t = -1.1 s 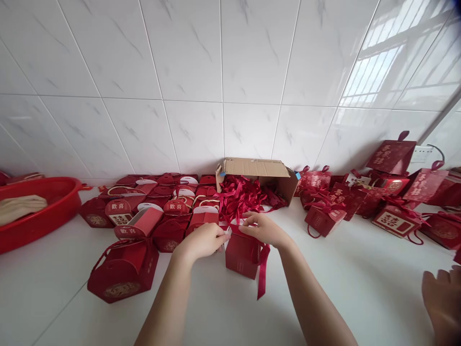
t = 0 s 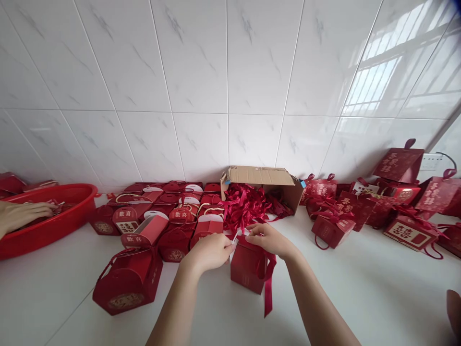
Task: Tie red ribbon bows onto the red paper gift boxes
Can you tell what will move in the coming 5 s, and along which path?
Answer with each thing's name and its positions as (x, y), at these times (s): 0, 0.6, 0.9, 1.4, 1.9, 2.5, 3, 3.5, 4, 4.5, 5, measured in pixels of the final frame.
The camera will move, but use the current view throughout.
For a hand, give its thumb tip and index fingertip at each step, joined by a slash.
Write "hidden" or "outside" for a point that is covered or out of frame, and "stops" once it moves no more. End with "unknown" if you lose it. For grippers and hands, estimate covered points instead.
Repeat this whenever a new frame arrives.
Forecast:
red paper gift box with gold characters: (249, 265) (253, 269) (253, 269) (253, 267) (252, 273) outside outside outside outside outside outside
red satin ribbon: (269, 267) (272, 269) (272, 269) (270, 255) (259, 254) (248, 338) (248, 320) (244, 324) (244, 323) (246, 327) (245, 341)
left hand: (237, 245)/(225, 264) (237, 240)/(233, 248) (238, 241)/(233, 250) (169, 200)/(164, 200) (240, 243)/(240, 242) (218, 328)/outside (220, 316)/(207, 339) (218, 325)/outside (221, 325)/outside (226, 330)/outside (216, 337)/outside
right hand: (246, 238)/(249, 246) (245, 241)/(248, 247) (244, 241)/(248, 248) (272, 235)/(268, 232) (272, 261)/(270, 269) (286, 338)/(281, 343) (299, 317)/(299, 327) (285, 328)/(290, 344) (284, 337)/(269, 321) (287, 338)/(260, 326) (290, 331)/(266, 325)

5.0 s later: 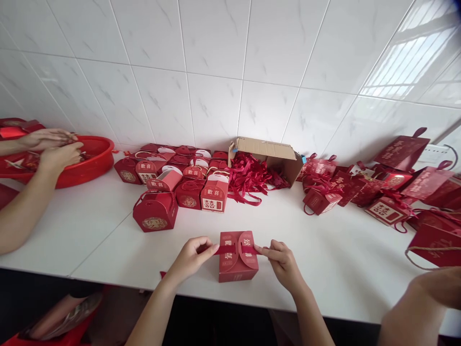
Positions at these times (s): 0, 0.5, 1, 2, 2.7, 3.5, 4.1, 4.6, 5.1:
red satin ribbon: (238, 249) (239, 248) (237, 246) (237, 242) (245, 239) (255, 212) (244, 222) (239, 238) (242, 249)
left hand: (219, 243)/(208, 255) (204, 253)/(199, 256) (213, 259)/(216, 246) (178, 222)/(179, 215) (231, 189)/(243, 187) (259, 218)/(248, 210) (236, 192)/(246, 200) (190, 223)/(178, 208) (192, 245)/(187, 231)
right hand: (269, 250)/(253, 245) (262, 259)/(270, 254) (383, 216)/(377, 239) (289, 234)/(293, 234) (273, 201)/(271, 198) (261, 213)/(255, 217) (266, 219)/(245, 217) (298, 247)/(293, 244) (307, 261)/(312, 253)

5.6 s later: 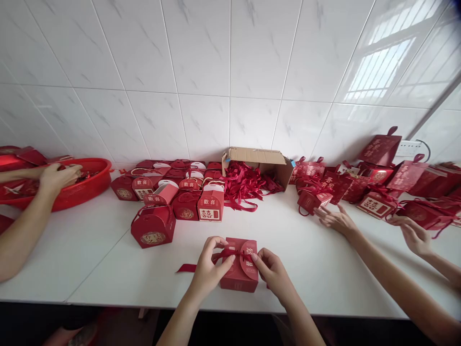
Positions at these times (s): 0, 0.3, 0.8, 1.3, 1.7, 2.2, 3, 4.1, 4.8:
red paper gift box with gold characters: (240, 265) (240, 266) (243, 269) (243, 270) (242, 269) (243, 270) (251, 272) (244, 271) (240, 274)
left hand: (232, 253)/(228, 246) (233, 254)/(225, 256) (231, 254)/(215, 263) (237, 256)/(225, 259) (237, 258)/(227, 261) (234, 257)/(224, 256) (253, 269)/(251, 248) (238, 253)/(234, 228) (233, 256)/(220, 276)
right hand: (252, 252)/(260, 264) (256, 256)/(266, 273) (264, 255)/(274, 271) (252, 260)/(264, 268) (250, 265)/(259, 267) (258, 257)/(269, 267) (265, 260)/(256, 267) (247, 256)/(241, 261) (246, 253)/(241, 259)

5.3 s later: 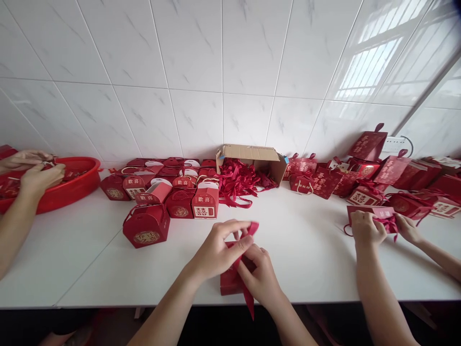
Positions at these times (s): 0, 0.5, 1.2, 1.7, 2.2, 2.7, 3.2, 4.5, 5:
red satin ribbon: (243, 250) (239, 249) (236, 250) (240, 255) (235, 268) (248, 264) (233, 265) (235, 273) (235, 272)
left hand: (251, 233)/(254, 228) (232, 250)/(232, 255) (232, 253)/(233, 253) (232, 246)/(230, 242) (233, 257)/(238, 260) (229, 259)/(236, 264) (231, 259)/(236, 264) (234, 269)/(229, 275) (238, 259)/(232, 267)
right hand: (237, 259)/(235, 265) (240, 252)/(242, 253) (241, 256)/(235, 254) (240, 252)/(239, 266) (252, 250)/(247, 246) (252, 264)/(249, 248) (251, 267)/(232, 272) unknown

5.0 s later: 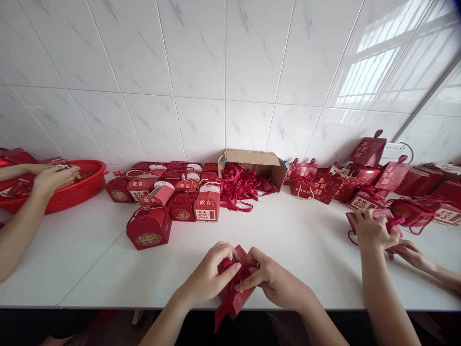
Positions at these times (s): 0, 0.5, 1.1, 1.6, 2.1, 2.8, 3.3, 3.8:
red satin ribbon: (235, 274) (242, 268) (244, 268) (245, 271) stops
left hand: (238, 262)/(232, 270) (239, 265)/(226, 274) (240, 272)/(236, 265) (241, 266)/(237, 269) (240, 272)/(237, 269) (237, 268)/(238, 261) (242, 266)/(239, 268) (244, 272)/(239, 272)
right hand: (250, 277)/(238, 299) (250, 262)/(248, 264) (254, 249)/(252, 242) (247, 251)/(252, 262) (250, 247)/(252, 258) (251, 256)/(251, 261) (253, 253)/(253, 260) (255, 250)/(255, 257)

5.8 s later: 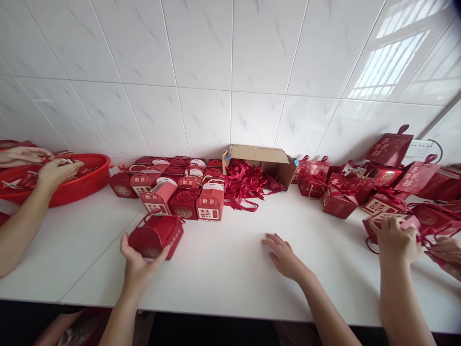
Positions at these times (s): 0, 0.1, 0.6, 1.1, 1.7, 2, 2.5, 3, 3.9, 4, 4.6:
red paper gift box with gold emblem and cord handles: hidden (174, 253) (201, 263) (204, 266) (210, 262) (217, 266) (219, 268) (217, 275) (214, 277) stops
red satin ribbon: (249, 207) (249, 207) (249, 227) (268, 261) (270, 249) (264, 248) (267, 250) (259, 238) (232, 280) (232, 279) (233, 276)
right hand: (276, 251)/(263, 240) (266, 240)/(254, 226) (255, 241)/(247, 236) (263, 276)/(266, 275) (249, 251)/(251, 265) (238, 252)/(245, 269) (232, 251)/(236, 269) (227, 245)/(223, 248) (216, 250)/(217, 265) (214, 251)/(216, 266) (215, 254)/(215, 265)

